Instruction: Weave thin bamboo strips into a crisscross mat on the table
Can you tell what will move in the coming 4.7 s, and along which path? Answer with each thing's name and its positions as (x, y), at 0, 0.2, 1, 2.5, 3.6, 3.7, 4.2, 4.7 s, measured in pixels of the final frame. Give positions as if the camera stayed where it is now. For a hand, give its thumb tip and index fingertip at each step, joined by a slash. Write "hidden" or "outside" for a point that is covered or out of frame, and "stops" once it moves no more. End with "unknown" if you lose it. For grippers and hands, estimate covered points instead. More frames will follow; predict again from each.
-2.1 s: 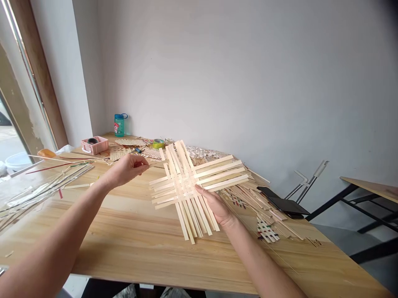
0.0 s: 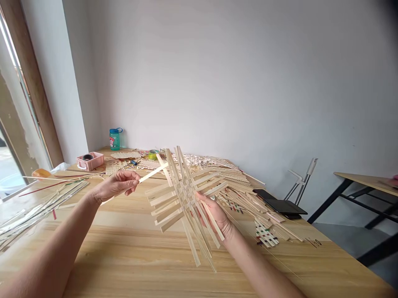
woven bamboo mat: (186, 195) (185, 196) (184, 193) (185, 193) (165, 209) (163, 212) (168, 219) (170, 227)
thin bamboo strip: (138, 180) (138, 180) (132, 179) (138, 179) (135, 190) (134, 192) (139, 193) (143, 196)
left hand: (137, 182)/(138, 185) (138, 182)/(138, 185) (134, 178)/(134, 181) (140, 178)/(138, 184) (146, 186)/(142, 191) (146, 189)/(140, 193) (149, 192)/(143, 196) (154, 194)/(146, 200)
right hand: (194, 191)/(185, 196) (193, 193)/(184, 197) (193, 193)/(188, 190) (195, 192)/(190, 188) (198, 187)/(191, 187) (221, 177)/(221, 175) (158, 197)/(162, 176) (160, 197)/(153, 191)

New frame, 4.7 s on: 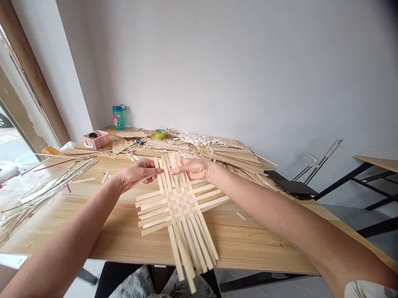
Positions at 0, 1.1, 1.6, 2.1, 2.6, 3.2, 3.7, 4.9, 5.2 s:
woven bamboo mat: (181, 202) (182, 201) (182, 204) (181, 206) (182, 207) (181, 208) (181, 208) stops
thin bamboo strip: (152, 173) (148, 172) (152, 172) (152, 173) (154, 176) (157, 176) (159, 175) (158, 180) (158, 178)
left hand: (164, 172)/(156, 177) (151, 173)/(151, 179) (154, 173)/(156, 175) (154, 174)/(158, 176) (155, 177)/(157, 180) (161, 178)/(163, 179) (160, 177)/(163, 178) (162, 182)/(151, 187) (164, 181)/(152, 185)
right hand: (170, 174)/(162, 168) (177, 174)/(179, 170) (176, 173)/(174, 168) (178, 171)/(174, 169) (177, 170)/(176, 167) (177, 167)/(174, 168) (179, 166)/(181, 167) (181, 170)/(182, 174) (182, 164)/(180, 168)

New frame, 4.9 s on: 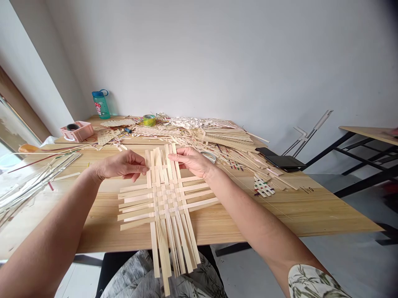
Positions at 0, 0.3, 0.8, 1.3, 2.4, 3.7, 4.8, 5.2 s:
woven bamboo mat: (168, 199) (167, 197) (168, 199) (168, 200) (170, 200) (179, 197) (173, 192) (168, 196)
thin bamboo strip: (144, 170) (144, 168) (146, 169) (144, 169) (142, 170) (147, 172) (146, 174) (152, 177)
left hand: (149, 171)/(137, 177) (150, 169)/(138, 175) (150, 171)/(139, 178) (148, 171)/(147, 172) (142, 172)/(133, 178) (145, 172)/(137, 179) (143, 178)/(141, 179) (149, 181)/(147, 182)
right hand: (168, 156)/(170, 160) (169, 150)/(167, 154) (167, 155)/(169, 160) (167, 156)/(166, 158) (168, 155)/(175, 164) (172, 145)/(173, 157) (165, 206)/(159, 194) (156, 217)/(152, 199)

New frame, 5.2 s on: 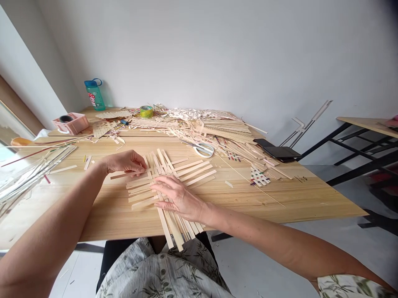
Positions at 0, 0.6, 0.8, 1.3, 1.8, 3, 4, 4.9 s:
thin bamboo strip: (149, 169) (151, 171) (155, 172) (154, 172) (154, 172) (155, 173) (159, 174) (158, 174)
right hand: (154, 207)/(150, 190) (159, 211)/(156, 191) (159, 212)/(155, 191) (159, 214)/(155, 192) (159, 211)/(155, 190) (160, 190)/(162, 171) (163, 189)/(167, 169) (161, 189)/(166, 169)

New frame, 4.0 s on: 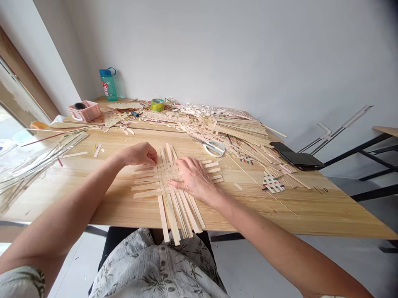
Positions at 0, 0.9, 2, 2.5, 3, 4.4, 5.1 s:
right hand: (168, 183)/(174, 163) (167, 183)/(174, 163) (166, 182)/(175, 164) (167, 183)/(172, 165) (172, 171)/(172, 167) (169, 170)/(171, 167) (168, 170)/(170, 166)

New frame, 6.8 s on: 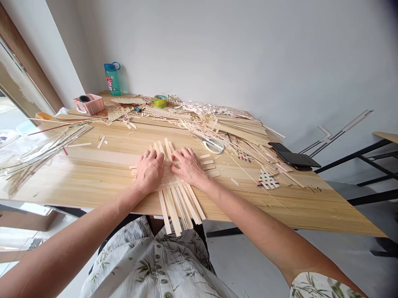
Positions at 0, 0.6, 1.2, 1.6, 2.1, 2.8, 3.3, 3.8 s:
woven bamboo mat: (169, 175) (169, 174) (168, 175) (168, 175) (167, 172) (171, 172) (160, 163) (159, 160)
thin bamboo strip: (168, 163) (168, 162) (167, 165) (166, 165) (165, 163) (169, 163) (152, 157) (149, 157)
left hand: (159, 164)/(161, 163) (160, 163)/(163, 162) (151, 164)/(155, 163) (152, 166)/(155, 165) (148, 156)/(151, 154) (175, 154)/(181, 152) (155, 144)/(152, 144) (149, 140)/(144, 146)
right hand: (173, 165)/(172, 160) (174, 165)/(173, 160) (175, 164)/(173, 163) (175, 164)/(173, 164) (174, 163)/(173, 155) (179, 156)/(173, 155) (185, 151)/(183, 150) (185, 173)/(174, 164)

